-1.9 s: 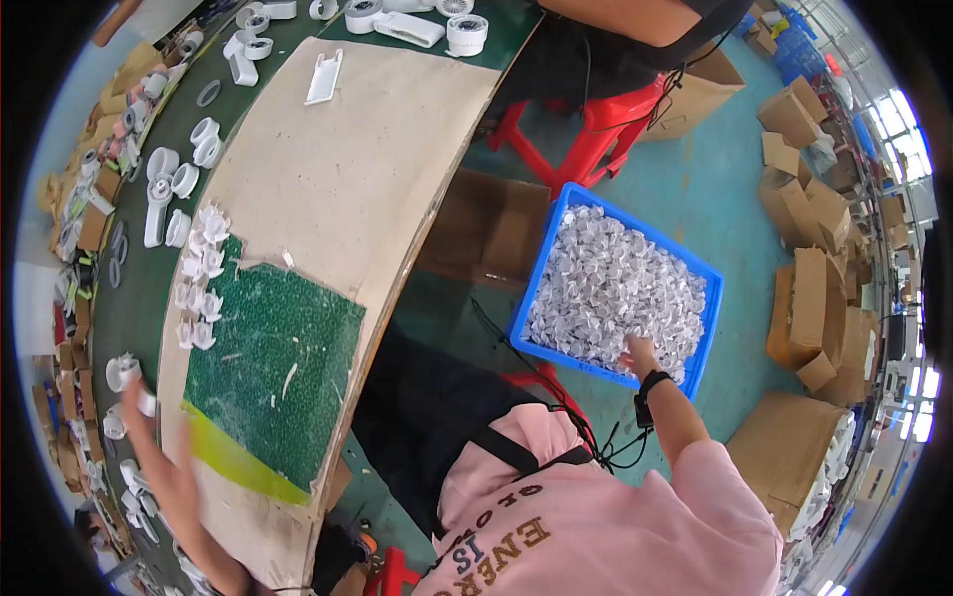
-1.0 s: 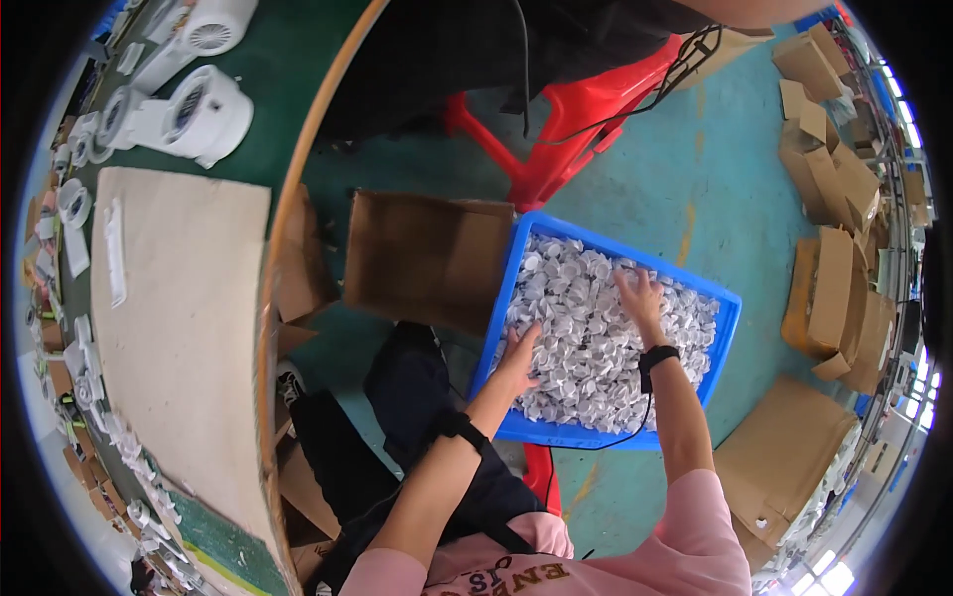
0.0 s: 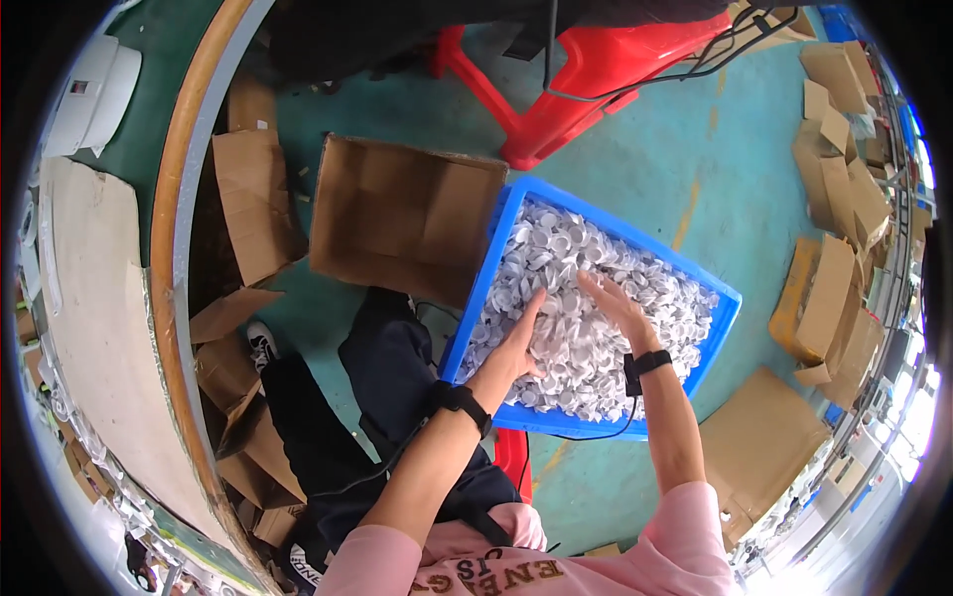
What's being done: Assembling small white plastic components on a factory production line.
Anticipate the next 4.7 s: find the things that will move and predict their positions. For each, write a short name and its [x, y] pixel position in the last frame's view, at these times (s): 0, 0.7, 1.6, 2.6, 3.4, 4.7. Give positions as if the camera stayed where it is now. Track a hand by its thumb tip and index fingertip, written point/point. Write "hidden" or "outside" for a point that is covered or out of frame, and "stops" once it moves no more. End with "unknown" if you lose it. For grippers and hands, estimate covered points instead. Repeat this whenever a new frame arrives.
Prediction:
bunch of white plastic fan blades: [567, 328] [573, 335] [631, 393] [122, 537] [112, 404] [102, 441]
white handheld fan body: hidden hidden hidden [78, 454] [78, 454] [128, 560]
left hand: [545, 285]/[533, 310] [551, 296]/[557, 314] [627, 373]/[613, 360] [72, 472]/[89, 423] [94, 494]/[94, 443] [141, 573]/[127, 568]
right hand: [582, 278]/[592, 277] [575, 294]/[574, 295] [652, 377]/[654, 356] unknown

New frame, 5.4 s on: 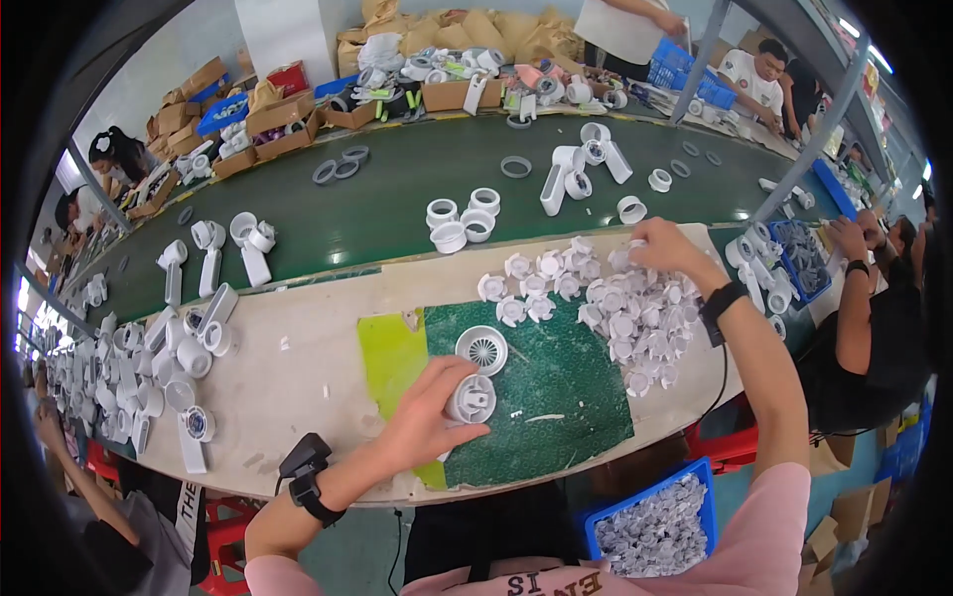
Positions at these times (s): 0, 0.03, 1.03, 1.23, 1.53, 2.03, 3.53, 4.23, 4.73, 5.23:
white handheld fan body: [475, 383] [477, 383] [483, 384] [486, 385] [496, 385] [509, 380] [262, 373] [293, 221] [267, 233] [267, 233]
white handheld fan body: [563, 174] [563, 174] [563, 174] [563, 174] [563, 174] [563, 174] [563, 174] [563, 174] [470, 178] [374, 164]
white plastic fan blade: [627, 250] [630, 252] [532, 410] [535, 396] [532, 395] [542, 393] hidden hidden hidden hidden
left hand: [483, 424]/[478, 366] [483, 426]/[482, 369] [484, 420]/[494, 364] [489, 420]/[497, 372] [499, 416]/[501, 372] [504, 408]/[503, 382] [282, 404]/[262, 350] [301, 234]/[285, 202] [488, 211]/[495, 172] [384, 162]/[377, 145]
right hand: [635, 257]/[638, 245] [640, 255]/[647, 244] [524, 428]/[551, 416] [531, 374]/[541, 413] [531, 366]/[529, 403] [543, 368]/[534, 405] [499, 459]/[478, 468] [579, 473]/[576, 472] [629, 436]/[628, 431] [660, 397]/[677, 371]

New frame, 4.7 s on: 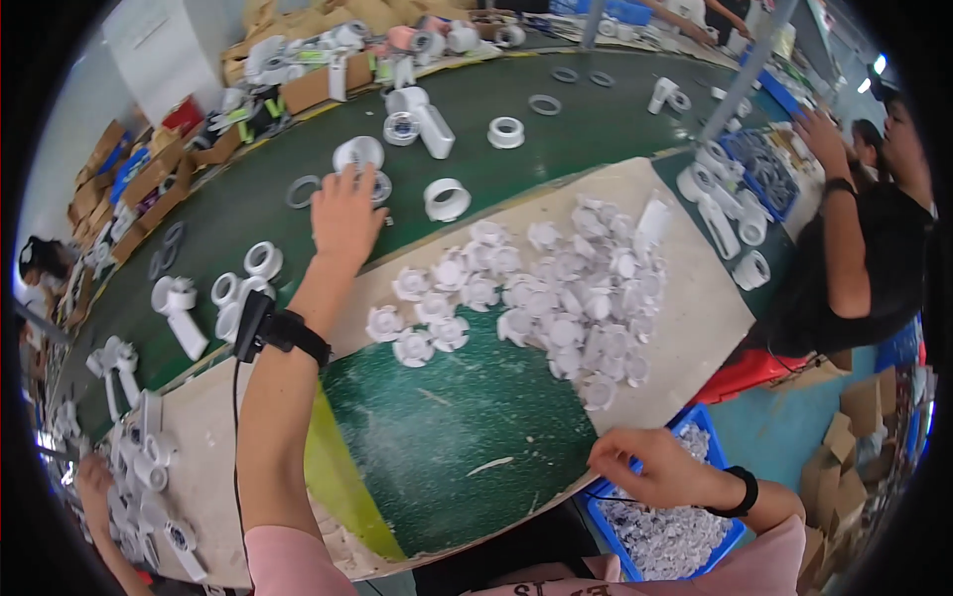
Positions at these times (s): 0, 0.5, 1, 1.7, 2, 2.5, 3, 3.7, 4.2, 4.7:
white handheld fan body: [362, 171] [227, 214] [362, 473] [456, 462] [463, 462] [472, 455] [416, 413] [242, 235] stops
white handheld fan body: [415, 119] [415, 119] [415, 119] [415, 119] [415, 119] [415, 119] [415, 119] [415, 119] [259, 151] [415, 456]
white plastic fan blade: hidden [639, 370] [564, 449] [489, 481] [495, 481] [495, 487] hidden hidden hidden hidden
left hand: [377, 214]/[371, 166] [208, 226]/[207, 200] [365, 519]/[343, 447] [471, 515]/[449, 453] [475, 518]/[455, 453] [485, 514]/[463, 461] [430, 490]/[395, 423] [332, 185]/[321, 138] [252, 190]/[226, 158] [359, 432]/[390, 420]
right hand: [602, 466]/[600, 459] [635, 391]/[651, 356] [551, 479]/[571, 432] [483, 501]/[489, 467] [488, 500]/[494, 468] [494, 500]/[489, 474] [475, 503]/[465, 429] [660, 406]/[660, 393] [639, 365]/[640, 342] [622, 354]/[619, 316]

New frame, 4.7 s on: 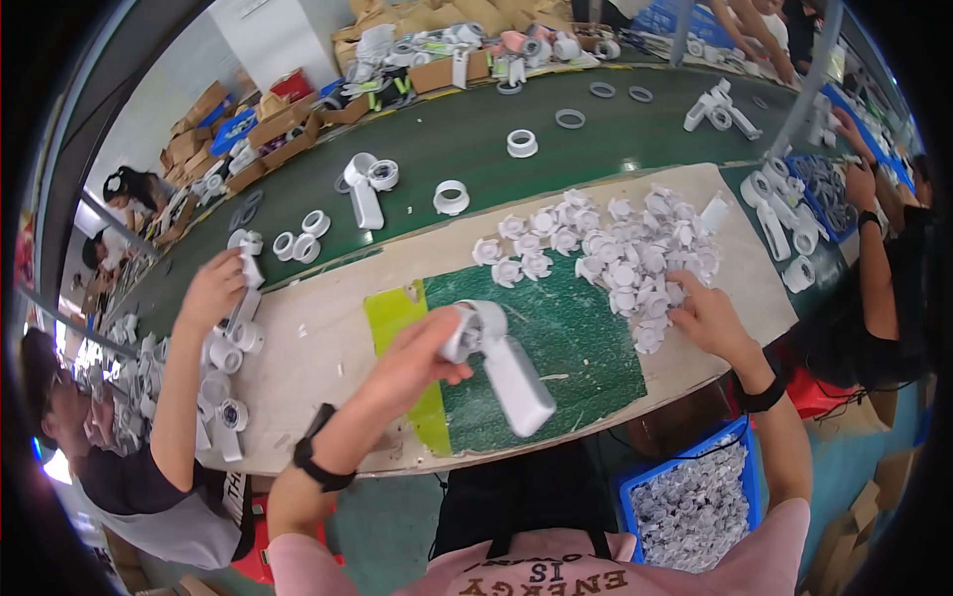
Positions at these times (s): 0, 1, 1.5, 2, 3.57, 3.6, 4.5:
white handheld fan body: [485, 350] [492, 371] [483, 375] [478, 380] [419, 167] [425, 161] [346, 212]
white handheld fan body: [706, 110] [706, 110] [706, 110] [706, 110] [668, 112] [674, 109] [501, 343]
white plastic fan blade: [672, 294] [532, 363] [530, 365] hidden hidden hidden hidden
left hand: [449, 313]/[473, 320] [508, 334]/[492, 342] [507, 337]/[491, 345] [512, 358]/[502, 355] [397, 173]/[388, 155] [400, 179]/[393, 156] [503, 337]/[490, 278]
right hand: [670, 316]/[671, 283] [524, 386]/[532, 344] [518, 387]/[525, 348] [520, 395]/[520, 359] [656, 135]/[658, 122] [653, 129]/[656, 118] [519, 429]/[525, 425]

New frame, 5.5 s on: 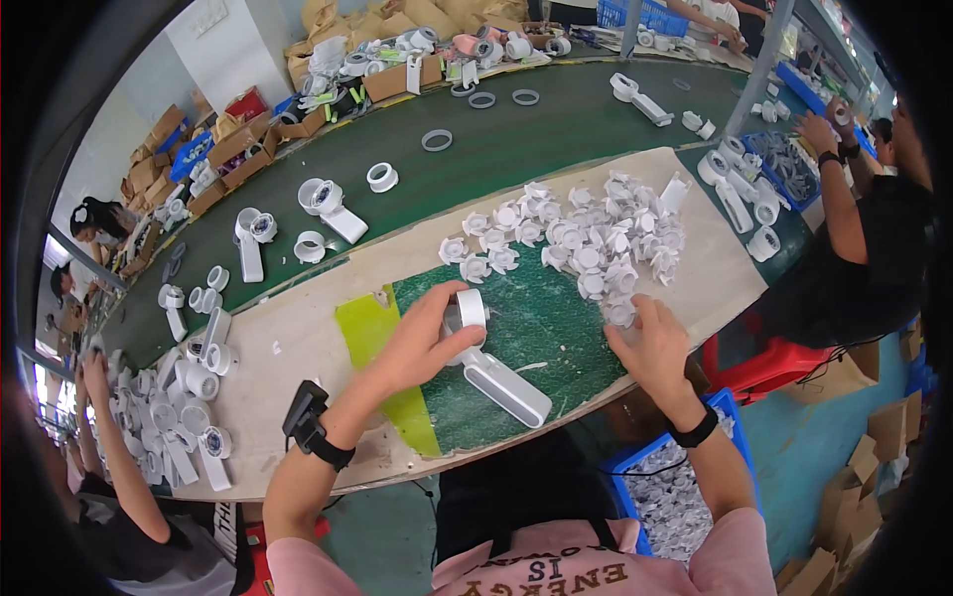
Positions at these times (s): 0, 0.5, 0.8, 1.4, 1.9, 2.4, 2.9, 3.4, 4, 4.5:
white handheld fan body: [476, 346] [472, 355] [481, 362] [484, 364] [490, 367] [496, 366] [496, 373] [503, 379] [379, 219] [392, 175]
white plastic fan blade: [619, 311] [505, 324] [497, 334] [499, 337] [499, 342] [498, 340] [490, 343] hidden hidden hidden
left hand: [479, 336]/[467, 292] [470, 355]/[464, 301] [478, 362]/[470, 302] [480, 365]/[473, 307] [485, 367]/[475, 313] [488, 368]/[478, 313] [489, 380]/[479, 319] [490, 378]/[479, 321] [389, 189]/[382, 170] [393, 179]/[380, 151]
right hand: [615, 331]/[636, 305] [510, 345]/[511, 304] [499, 357]/[499, 316] [497, 360]/[503, 324] [502, 368]/[508, 330] [501, 362]/[509, 323] [500, 360]/[494, 316] [501, 362]/[478, 312] [634, 370]/[615, 350] [622, 133]/[634, 122]

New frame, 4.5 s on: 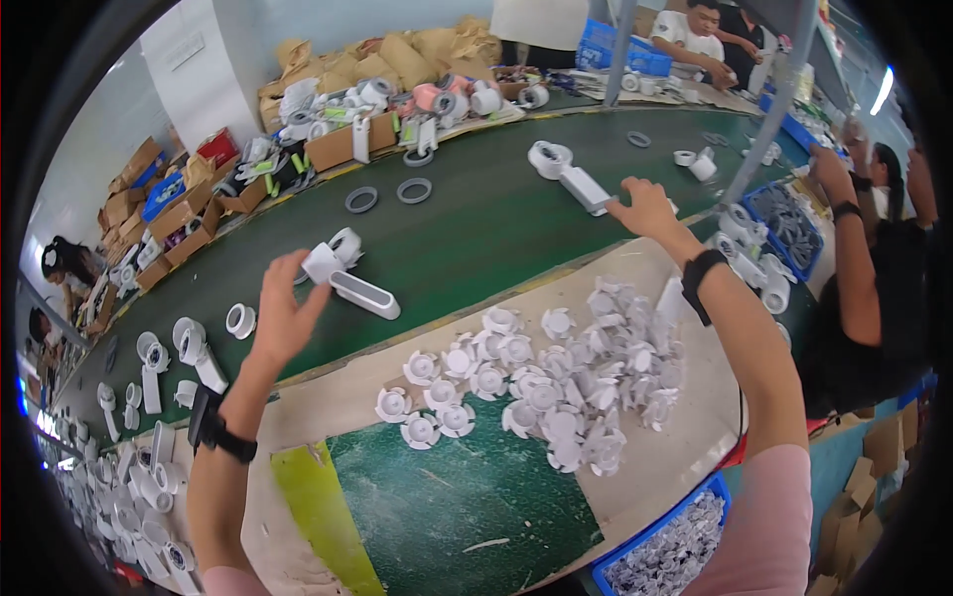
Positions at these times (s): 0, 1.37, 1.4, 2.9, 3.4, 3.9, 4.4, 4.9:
white handheld fan body: [569, 176] [389, 507] [389, 511] [447, 520] [425, 524] [399, 544] [385, 582] [341, 526]
white plastic fan blade: hidden hidden hidden [467, 522] [469, 535] [425, 550] [432, 569] [438, 551]
gray plastic ring: hidden [406, 326] [399, 318] hidden hidden hidden hidden [384, 218]
left hand: [323, 291]/[306, 252] [343, 527]/[353, 491] [346, 533]/[358, 499] [442, 555]/[418, 519] [426, 556]/[409, 535] [388, 576]/[366, 530] outside/[400, 577] [366, 566]/[349, 537]
right hand: [607, 208]/[621, 192] [454, 274]/[474, 267] [469, 244]/[487, 237] [465, 527]/[499, 530] [473, 554]/[496, 555] [425, 570]/[442, 568] [438, 587]/[433, 583] [441, 571]/[452, 573]

